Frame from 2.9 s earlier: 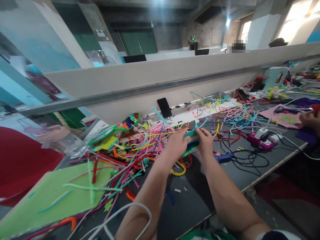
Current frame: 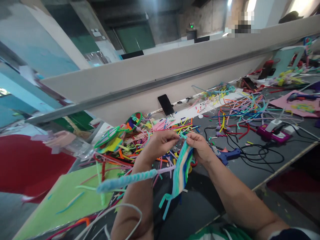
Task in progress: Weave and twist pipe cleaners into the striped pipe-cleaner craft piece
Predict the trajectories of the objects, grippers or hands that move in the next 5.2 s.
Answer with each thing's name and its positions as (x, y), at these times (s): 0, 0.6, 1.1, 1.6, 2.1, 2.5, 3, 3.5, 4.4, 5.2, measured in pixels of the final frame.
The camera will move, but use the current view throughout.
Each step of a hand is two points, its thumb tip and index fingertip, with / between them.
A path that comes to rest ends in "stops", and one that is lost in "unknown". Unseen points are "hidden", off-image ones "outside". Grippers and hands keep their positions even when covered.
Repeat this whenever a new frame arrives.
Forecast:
striped pipe-cleaner craft piece: (182, 169) (181, 166) (184, 166) (184, 170) (184, 171) (184, 172) (184, 168) (181, 168) (183, 148) (187, 149)
left hand: (178, 141)/(180, 142) (179, 148)/(180, 146) (177, 151)/(183, 145) (174, 150)/(183, 151) (179, 146)/(181, 145) (179, 143)/(177, 145) (180, 140)/(178, 142) (178, 143)/(177, 142) (170, 127)/(170, 128) (179, 144)/(181, 139)
right hand: (186, 139)/(186, 142) (185, 139)/(186, 139) (182, 140)/(184, 142) (180, 146)/(181, 147) (179, 147)/(180, 147) (179, 146)/(180, 147) (179, 144)/(180, 146) (179, 146)/(180, 144) (192, 131)/(194, 131) (191, 132)/(193, 132)

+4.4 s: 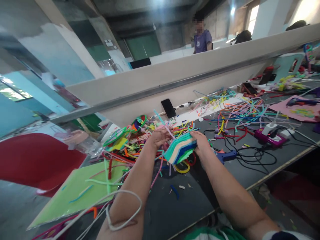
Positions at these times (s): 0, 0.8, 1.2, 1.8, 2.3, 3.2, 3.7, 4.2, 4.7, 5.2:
striped pipe-cleaner craft piece: (181, 147) (185, 149) (181, 152) (181, 150) (155, 147) outside outside (171, 214) (181, 238) (190, 235)
left hand: (170, 128)/(170, 129) (178, 144)/(180, 140) (160, 145)/(165, 135) (158, 151)/(161, 143) (150, 171)/(144, 161) outside outside/(147, 225) (146, 230)/(158, 202) outside/(164, 221) outside/(173, 218)
right hand: (189, 132)/(191, 133) (188, 133)/(190, 134) (184, 136)/(186, 135) (192, 128)/(182, 132) (166, 156)/(166, 146) outside/(183, 224) (193, 221)/(185, 210) (214, 175)/(209, 160) (237, 222)/(220, 204) outside/(209, 220)

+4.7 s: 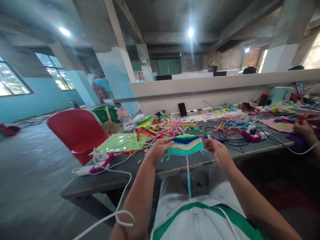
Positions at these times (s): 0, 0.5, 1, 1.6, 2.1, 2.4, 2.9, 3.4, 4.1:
striped pipe-cleaner craft piece: (186, 145) (189, 147) (194, 138) (189, 137) (191, 139) (191, 139) (192, 140) (194, 142) (195, 143)
left hand: (176, 142)/(179, 140) (181, 143)/(183, 141) (180, 150)/(183, 147) (185, 151)/(187, 150) (187, 154)/(189, 152) (193, 160)/(196, 160) (194, 163)/(198, 167) (196, 164)/(200, 168) (196, 165)/(201, 170)
right hand: (211, 142)/(206, 141) (201, 151)/(199, 148) (207, 143)/(204, 141) (203, 137)/(201, 140) (199, 133)/(197, 134) (199, 132)/(198, 133) (200, 131)/(198, 133) (195, 134)/(195, 135) (193, 133)/(198, 135)

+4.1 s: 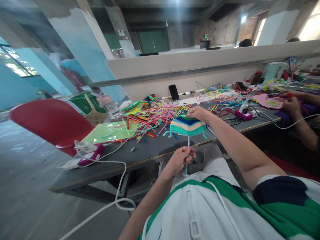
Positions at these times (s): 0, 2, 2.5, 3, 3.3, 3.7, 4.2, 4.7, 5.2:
striped pipe-cleaner craft piece: (188, 126) (180, 127) (180, 128) (176, 125) (172, 122) (176, 126) (174, 131) (177, 134) (177, 136)
right hand: (185, 116)/(191, 118) (191, 116)/(186, 124) (189, 116)/(189, 125) (198, 112)/(190, 117) (189, 140)/(183, 135) (182, 143)/(179, 139) (180, 147)/(178, 145) (181, 144)/(182, 147) (182, 145)/(182, 147)

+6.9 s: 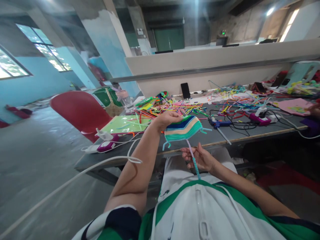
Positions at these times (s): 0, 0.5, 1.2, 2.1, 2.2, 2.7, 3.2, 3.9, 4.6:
striped pipe-cleaner craft piece: (183, 129) (185, 131) (185, 132) (191, 133) (191, 133) (196, 132) stops
left hand: (184, 119)/(182, 123) (187, 121)/(185, 125) (187, 122)/(186, 125) (178, 131)/(180, 132) (178, 131)/(181, 131) (170, 134)/(181, 130) (195, 145)/(195, 144) (197, 142)/(197, 146) (198, 144)/(198, 147)
right hand: (198, 142)/(185, 150) (196, 145)/(185, 150) (207, 128)/(202, 127) (205, 131)/(202, 130) (206, 132)/(203, 130) (201, 130)/(198, 128) (199, 131)/(195, 128) (195, 129)/(188, 127) (191, 126)/(189, 125)

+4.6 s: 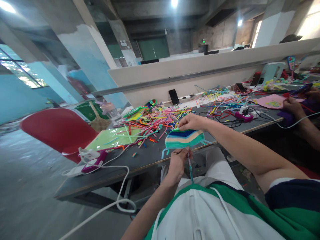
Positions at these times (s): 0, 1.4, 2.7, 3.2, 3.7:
striped pipe-cleaner craft piece: (185, 139) (166, 108) (167, 114) stops
left hand: (189, 148)/(190, 152) (168, 114)/(168, 117) (169, 119)/(169, 123) stops
right hand: (180, 132)/(178, 131) (179, 111)/(178, 110) (178, 115)/(178, 116) stops

